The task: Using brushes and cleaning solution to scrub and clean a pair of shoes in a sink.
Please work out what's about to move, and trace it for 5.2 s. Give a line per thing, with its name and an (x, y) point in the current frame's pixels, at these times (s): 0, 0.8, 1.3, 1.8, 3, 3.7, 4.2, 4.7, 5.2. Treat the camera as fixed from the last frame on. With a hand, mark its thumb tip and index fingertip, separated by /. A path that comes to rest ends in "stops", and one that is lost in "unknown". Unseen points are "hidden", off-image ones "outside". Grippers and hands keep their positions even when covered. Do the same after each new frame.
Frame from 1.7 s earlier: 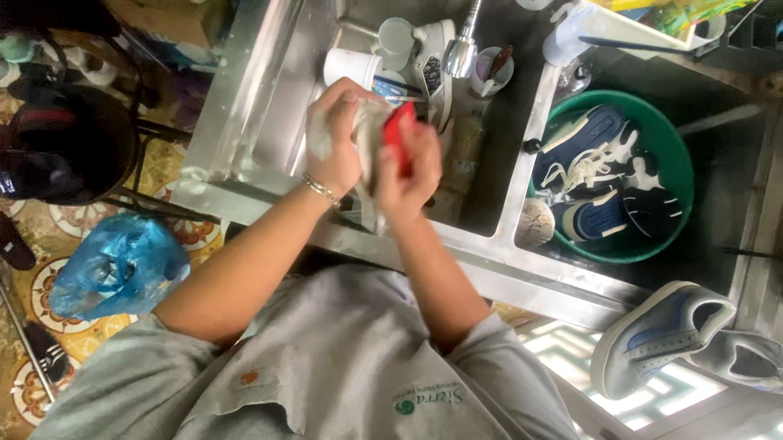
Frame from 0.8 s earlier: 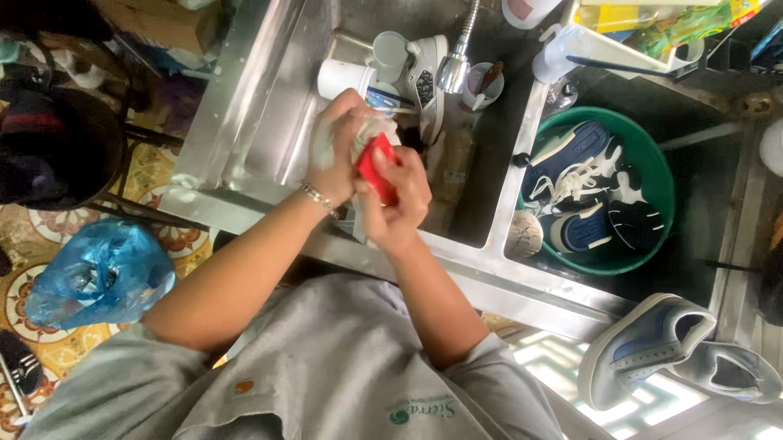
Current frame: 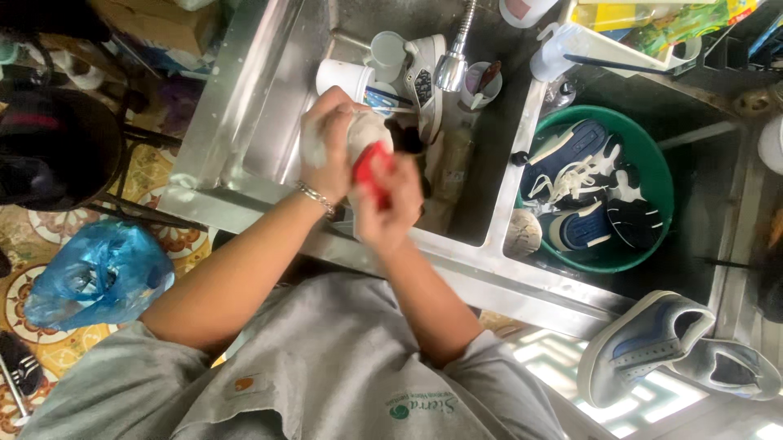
grey and white sneaker with dark patterned panel: (365, 141) (355, 147) (337, 154) (197, 169) (362, 201) (359, 195) stops
red scrub brush: (373, 174) (382, 168) (370, 198) (345, 176) (429, 187) (392, 192) (428, 174) (376, 200) (437, 177)
left hand: (348, 106)/(362, 128) (334, 106)/(351, 120) (315, 108)/(321, 136) (208, 194)/(176, 176) (352, 245)/(361, 219) (355, 237)/(359, 209) (351, 234)/(356, 208) (344, 242)/(353, 218) (351, 230)/(361, 206)
right hand: (370, 172)/(384, 149) (381, 177)/(390, 161) (365, 207)/(372, 191) (338, 173)/(335, 164) (426, 201)/(415, 172) (386, 210)/(396, 179) (410, 195)/(420, 168) (369, 217)/(379, 186) (413, 193)/(427, 173)

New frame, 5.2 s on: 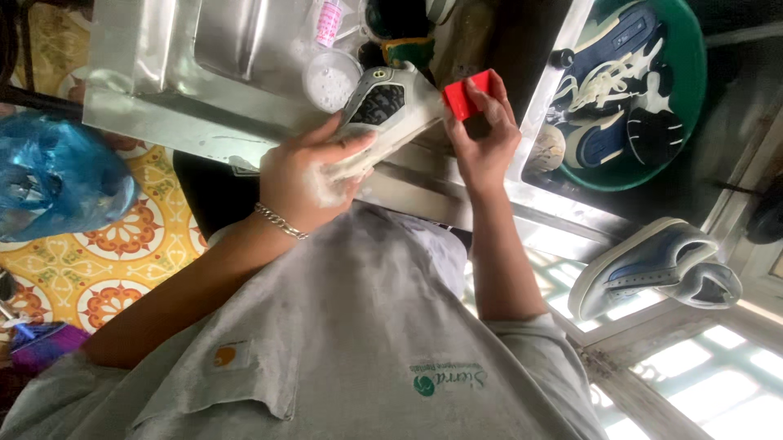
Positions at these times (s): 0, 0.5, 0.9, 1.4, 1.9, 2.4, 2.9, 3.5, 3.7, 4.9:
grey and white sneaker with dark patterned panel: (379, 120) (373, 119) (380, 118) (376, 118) (388, 145) (396, 141) (404, 148) (468, 173) (486, 161) (469, 150)
red scrub brush: (469, 95) (405, 135) (453, 108) (411, 134) (479, 142) (444, 161) (487, 147) (520, 159) (543, 188) (521, 205)
left hand: (362, 170)/(376, 141) (356, 162)/(366, 148) (362, 178)/(382, 135) (356, 173)/(375, 141) (354, 188)/(371, 165) (355, 184)/(377, 161) (359, 191)/(385, 171) (447, 199)/(488, 147) (471, 203)/(516, 152) (459, 180)/(477, 144)
right hand: (435, 115)/(456, 89) (387, 164)/(404, 126) (411, 146)/(441, 113) (400, 152)/(425, 117) (451, 163)/(472, 136) (435, 177)/(460, 151) (465, 159)/(487, 140) (502, 167)/(526, 152) (508, 204)/(546, 180) (486, 218)/(573, 235)

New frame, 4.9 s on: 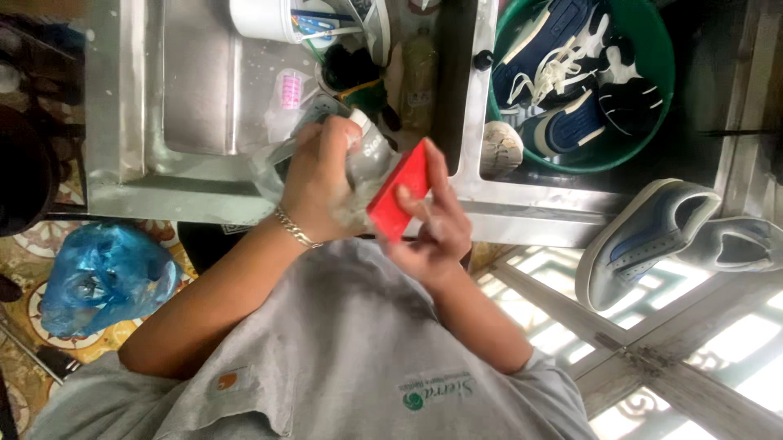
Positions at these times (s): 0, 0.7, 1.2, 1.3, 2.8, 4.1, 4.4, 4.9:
grey and white sneaker with dark patterned panel: (361, 156) (347, 147) (286, 145) (265, 152) (170, 173) (251, 182) (242, 182) (232, 189)
red scrub brush: (400, 191) (365, 194) (322, 187) (322, 156) (302, 129) (302, 155) (294, 157) (275, 179)
left hand: (369, 187)/(358, 149) (372, 182)/(341, 125) (312, 176)/(274, 145) (284, 184)/(247, 148) (209, 242)/(118, 188) (255, 233)/(212, 160) (263, 226)/(206, 158) (241, 236)/(205, 165)
right hand: (388, 213)/(439, 203) (355, 206)/(373, 180) (324, 199)/(335, 159) (319, 197)/(334, 132) (300, 154)/(308, 151) (296, 191)/(296, 154) (293, 198)/(288, 156) (279, 193)/(289, 158)

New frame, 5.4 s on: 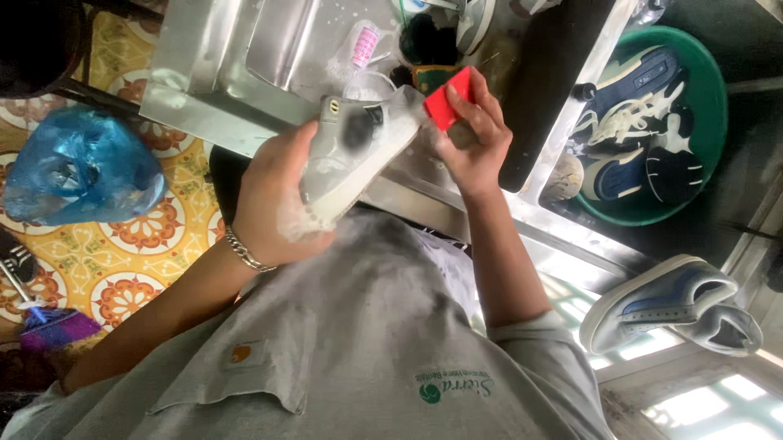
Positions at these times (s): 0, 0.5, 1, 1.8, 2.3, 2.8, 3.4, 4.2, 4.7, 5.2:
grey and white sneaker with dark patterned panel: (352, 147) (332, 153) (332, 144) (323, 120) (318, 121) (327, 120) (424, 158) (413, 115) (413, 106) (427, 120)
red scrub brush: (449, 99) (394, 135) (456, 87) (491, 138) (482, 141) (453, 156) (510, 149) (539, 180) (492, 195) (464, 198)
left hand: (334, 207)/(319, 122) (309, 202)/(296, 125) (287, 204)/(272, 117) (412, 171)/(437, 129) (426, 157)/(438, 125) (420, 157)/(451, 120) (434, 178)/(471, 142) (474, 200)/(493, 152) (476, 192)/(481, 145) (453, 185)/(454, 153)
right hand: (417, 128)/(443, 95) (387, 195)/(386, 141) (435, 105)/(451, 76) (461, 150)/(486, 132) (441, 168)/(468, 139) (433, 176)/(459, 145) (480, 159)/(502, 142) (478, 208)/(530, 168) (445, 223)/(469, 199) (433, 209)/(470, 186)

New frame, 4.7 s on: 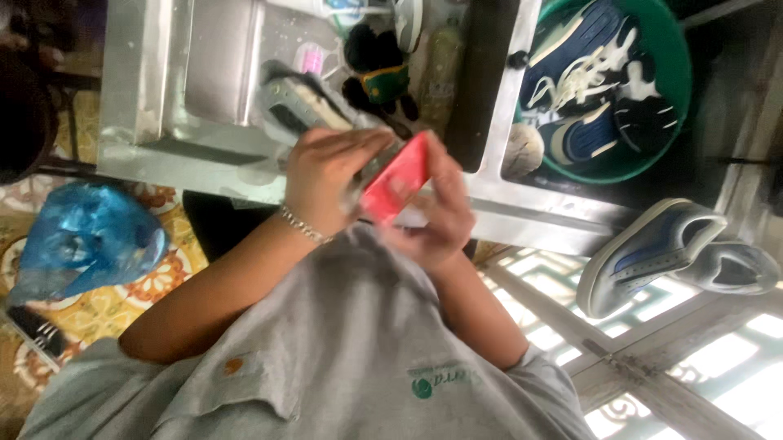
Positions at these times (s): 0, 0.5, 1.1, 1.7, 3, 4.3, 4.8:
grey and white sneaker with dark patterned panel: (312, 112) (329, 123) (301, 134) (247, 141) (232, 162) (254, 122) (274, 183)
red scrub brush: (396, 178) (373, 188) (344, 187) (281, 174) (283, 133) (374, 132) (374, 132)
left hand: (396, 181)/(390, 135) (371, 178)/(366, 148) (331, 176)/(318, 171) (258, 208)/(245, 185) (234, 213)/(213, 184) (257, 167)/(227, 127) (202, 206)/(231, 152)
right hand: (373, 217)/(386, 189) (360, 205)/(382, 175) (343, 197)/(353, 168) (272, 190)/(279, 158) (275, 150)/(278, 130) (278, 217)/(273, 186) (391, 105)/(395, 99)

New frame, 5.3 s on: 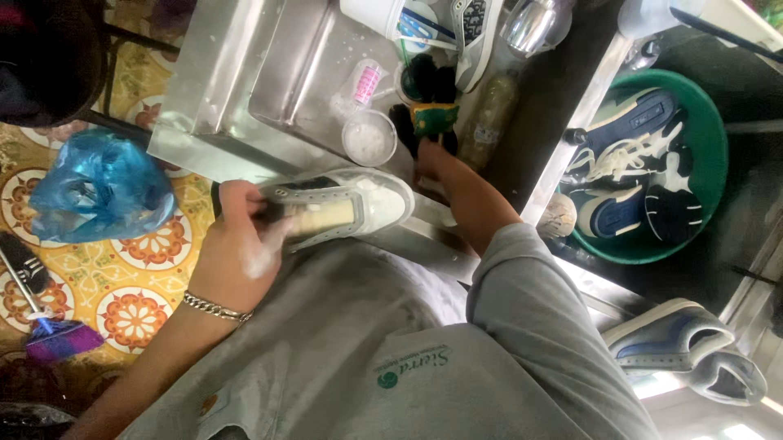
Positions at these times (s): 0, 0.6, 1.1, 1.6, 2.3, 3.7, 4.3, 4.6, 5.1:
grey and white sneaker with dark patterned panel: (328, 208) (320, 211) (320, 219) (322, 200) (317, 189) (387, 172) stops
black brush with handle: (405, 125) (400, 130) (406, 133) (340, 137) (431, 133) (339, 240) (327, 244) (368, 211) (469, 161)
left hand: (294, 217)/(257, 193) (295, 232)/(263, 203) (328, 249)/(306, 229) (304, 242)/(309, 222) (335, 215)/(320, 209) (278, 139)/(385, 161) (277, 144)/(381, 167) (279, 155)/(392, 156) (325, 143)/(381, 139)
right hand: (409, 171)/(423, 151) (409, 161)/(429, 146) (418, 157)/(411, 130) (365, 171)/(368, 148) (452, 177)/(462, 139) (383, 231)/(390, 230) (378, 234)/(386, 236) (403, 211)/(410, 211) (465, 183)/(470, 182)

